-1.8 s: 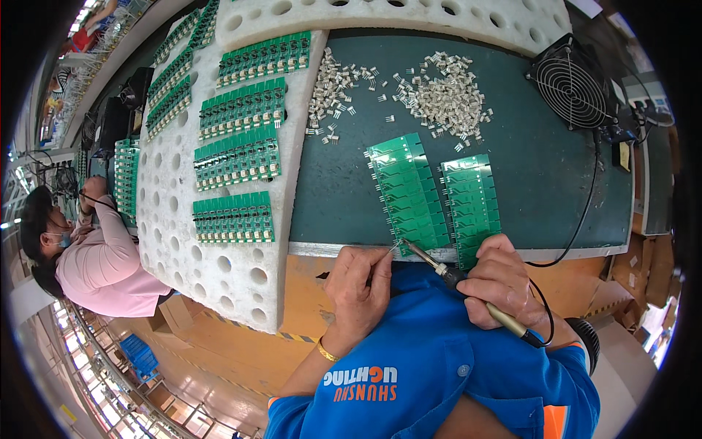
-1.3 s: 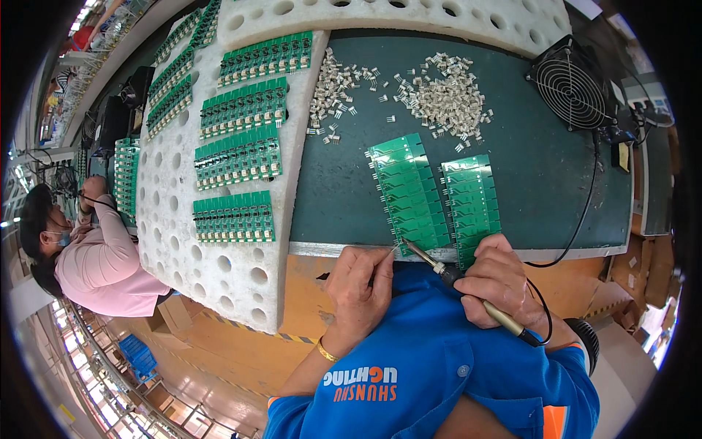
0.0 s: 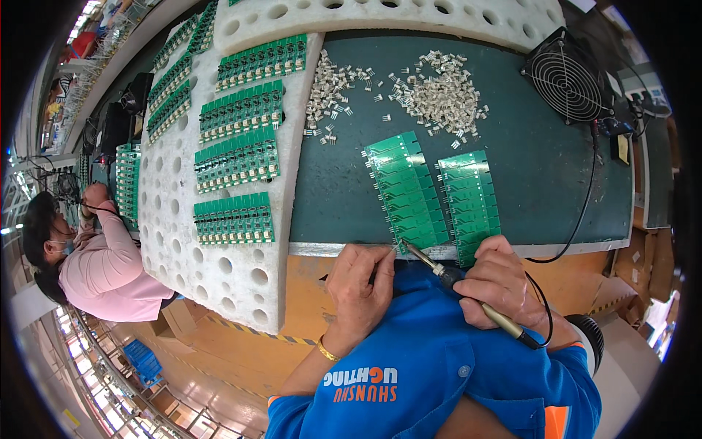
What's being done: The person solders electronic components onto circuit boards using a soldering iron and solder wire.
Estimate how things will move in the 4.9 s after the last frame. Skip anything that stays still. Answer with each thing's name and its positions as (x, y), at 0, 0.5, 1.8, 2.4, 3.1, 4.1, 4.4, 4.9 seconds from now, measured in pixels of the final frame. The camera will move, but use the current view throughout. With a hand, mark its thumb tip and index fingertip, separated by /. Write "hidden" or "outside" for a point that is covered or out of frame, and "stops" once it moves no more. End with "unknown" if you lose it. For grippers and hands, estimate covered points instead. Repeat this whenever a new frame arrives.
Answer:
soldering iron: (464, 285) (464, 289) (585, 236) (647, 187) (479, 278) (463, 282) (464, 282) (479, 281)
solder wire: (394, 247) (394, 248) (368, 249) (368, 240) (377, 237) hidden hidden hidden
left hand: (389, 252)/(387, 250) (389, 252)/(387, 252) (367, 253)/(364, 257) (360, 250)/(359, 249) (378, 244)/(371, 244) (405, 255)/(390, 234) stops
right hand: (456, 296)/(457, 287) (456, 298)/(457, 288) (581, 242)/(591, 234) (644, 138)/(644, 135) (469, 287)/(472, 277) (453, 297)/(457, 286) (453, 298)/(455, 286) (474, 295)/(477, 282)

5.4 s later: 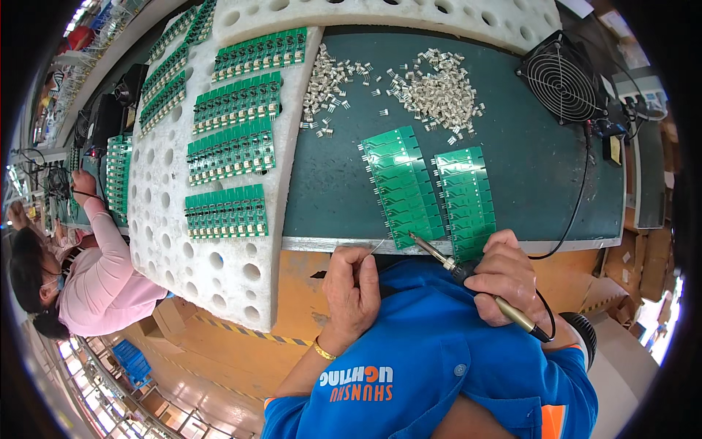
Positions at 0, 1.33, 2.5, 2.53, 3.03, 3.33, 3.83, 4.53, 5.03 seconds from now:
soldering iron: (472, 281) (461, 285) (461, 286) (461, 286) (462, 289) (462, 290) (460, 291) (461, 287) (463, 282)
solder wire: (377, 246) (387, 250) stops
left hand: (373, 256)/(366, 252) (386, 255)/(381, 259) (389, 253)/(387, 257) (389, 253)/(387, 258) (390, 255)/(388, 259) (390, 255)/(388, 258) (391, 253)/(388, 256) (384, 251)/(379, 253) (388, 250)/(385, 251)
right hand: (466, 296)/(468, 281) (451, 297)/(455, 287) (451, 300)/(454, 289) (451, 299)/(454, 289) (450, 303)/(456, 291) (450, 305)/(456, 290) (449, 307)/(454, 293) (450, 299)/(454, 287) (454, 291)/(456, 285)

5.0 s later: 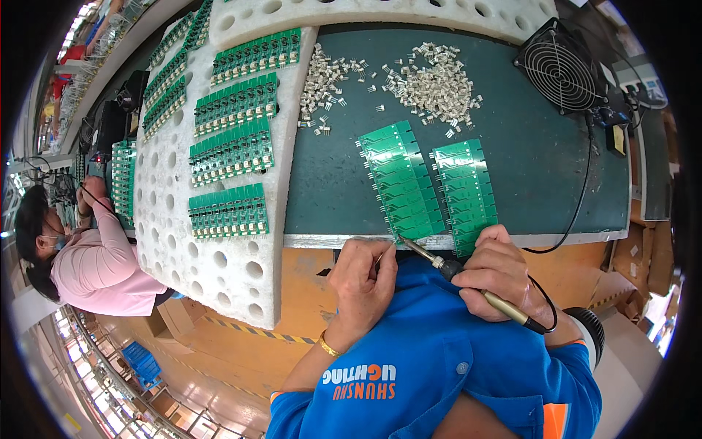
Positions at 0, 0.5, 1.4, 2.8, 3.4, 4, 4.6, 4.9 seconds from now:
soldering iron: (465, 278) (474, 278) (475, 255) (494, 241) (523, 215) (524, 215) (514, 212) (505, 208)
solder wire: (389, 246) (380, 248) (437, 277) (474, 265) (456, 223) (450, 221) (421, 171) (421, 172)
left hand: (390, 247)/(387, 247) (382, 248)/(376, 252) (424, 285)/(425, 276) (471, 272)/(464, 271) (436, 238)/(440, 222) (433, 231)/(436, 219) (411, 183)/(409, 182) (412, 186)/(410, 185)
right hand: (456, 286)/(458, 280) (469, 285)/(468, 280) (466, 306)/(469, 266) (491, 262)/(493, 254) (508, 234)/(517, 223) (511, 254)/(516, 221) (500, 227)/(507, 206) (491, 213)/(497, 201)

